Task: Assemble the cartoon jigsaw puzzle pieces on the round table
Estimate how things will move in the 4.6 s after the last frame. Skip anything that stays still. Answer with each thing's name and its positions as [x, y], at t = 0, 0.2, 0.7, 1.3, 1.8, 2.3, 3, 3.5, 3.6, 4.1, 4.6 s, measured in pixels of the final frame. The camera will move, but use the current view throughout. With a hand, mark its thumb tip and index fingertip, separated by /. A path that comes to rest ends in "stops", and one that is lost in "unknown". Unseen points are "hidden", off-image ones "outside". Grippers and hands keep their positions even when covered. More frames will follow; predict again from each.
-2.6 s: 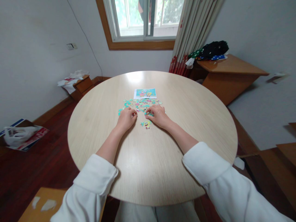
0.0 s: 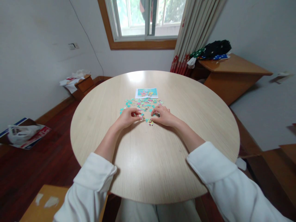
teal and pink puzzle piece: [143, 117] [143, 117] [143, 117] [142, 112] [136, 105] [143, 119] [144, 120] stops
left hand: [143, 118]/[141, 117] [143, 118]/[141, 117] [143, 118]/[141, 117] [144, 115]/[140, 113] [136, 105]/[136, 107] [145, 122]/[141, 120] [145, 124]/[141, 123] stops

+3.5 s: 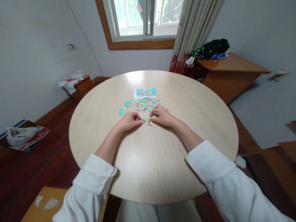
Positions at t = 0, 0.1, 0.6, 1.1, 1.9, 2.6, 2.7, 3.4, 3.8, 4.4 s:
left hand: [144, 123]/[140, 123] [144, 123]/[140, 123] [143, 123]/[140, 123] [144, 123]/[141, 123] [144, 122]/[141, 122] [143, 121]/[142, 121] [142, 120]/[142, 121] [140, 120]/[144, 121] stops

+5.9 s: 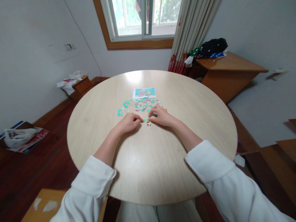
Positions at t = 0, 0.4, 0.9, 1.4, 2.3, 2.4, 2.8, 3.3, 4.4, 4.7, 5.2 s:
left hand: [138, 121]/[144, 123] [137, 121]/[143, 123] [138, 121]/[143, 123] [138, 121]/[143, 124] [138, 121]/[142, 125] [138, 122]/[143, 125] [139, 121]/[143, 125] [140, 122]/[145, 125] [131, 111]/[133, 109] [123, 107]/[123, 108] [120, 108]/[120, 109]
right hand: [149, 119]/[148, 118] [148, 119]/[149, 117] [148, 119]/[148, 118] [148, 119]/[149, 117] [148, 119]/[148, 118] [148, 119]/[148, 118] [148, 118]/[146, 119] [146, 119]/[145, 120] [146, 119]/[144, 120] [148, 114]/[147, 115] [155, 110]/[153, 111]

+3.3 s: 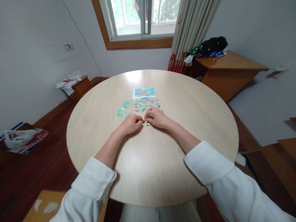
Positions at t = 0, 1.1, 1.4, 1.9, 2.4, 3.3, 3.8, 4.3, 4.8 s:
left hand: [140, 122]/[145, 125] [131, 111]/[133, 109] [123, 108]/[123, 109] [120, 108]/[119, 109] [118, 107]/[117, 108] [118, 107]/[115, 110] [119, 107]/[115, 111] [121, 108]/[117, 110] [122, 108]/[118, 111]
right hand: [146, 119]/[145, 120] [146, 119]/[144, 120] [148, 114]/[147, 115] [155, 110]/[153, 112] [153, 112]/[152, 113] [155, 112]/[155, 112] [156, 113]/[152, 113] [154, 113]/[154, 114] [155, 113]/[154, 111]

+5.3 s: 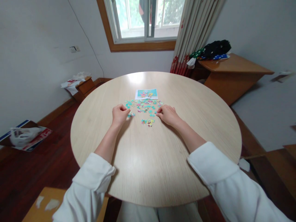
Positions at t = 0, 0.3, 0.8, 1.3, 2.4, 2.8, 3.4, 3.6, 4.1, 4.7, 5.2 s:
light blue and pink puzzle piece: [156, 113] [156, 113] [150, 111] [144, 114] [141, 120] [140, 120] [138, 120] [138, 120] [137, 118] stops
left hand: [128, 111]/[126, 113] [130, 110]/[127, 112] [141, 112]/[137, 112] [145, 116]/[143, 113] [139, 121]/[141, 120] [139, 122]/[141, 122] [137, 121]/[139, 120] [137, 120]/[138, 120] [137, 119]/[137, 119] [134, 118]/[136, 117] [135, 118]/[137, 116]
right hand: [157, 114]/[157, 114] [158, 113]/[156, 113] [149, 112]/[147, 111] [143, 116]/[143, 113] [150, 120]/[146, 121] [150, 120]/[146, 122] [149, 117]/[146, 119] [145, 113]/[143, 113] [141, 113]/[140, 112] stops

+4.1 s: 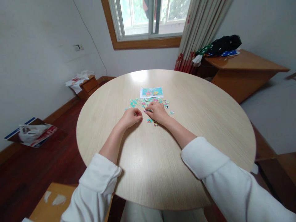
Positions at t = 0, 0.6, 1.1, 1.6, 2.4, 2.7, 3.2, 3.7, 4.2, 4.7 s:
left hand: [142, 118]/[142, 118] [138, 117]/[141, 116] [139, 117]/[142, 115] [142, 118]/[141, 116] [139, 117]/[144, 115] [141, 117]/[143, 115] [142, 112]/[141, 115] stops

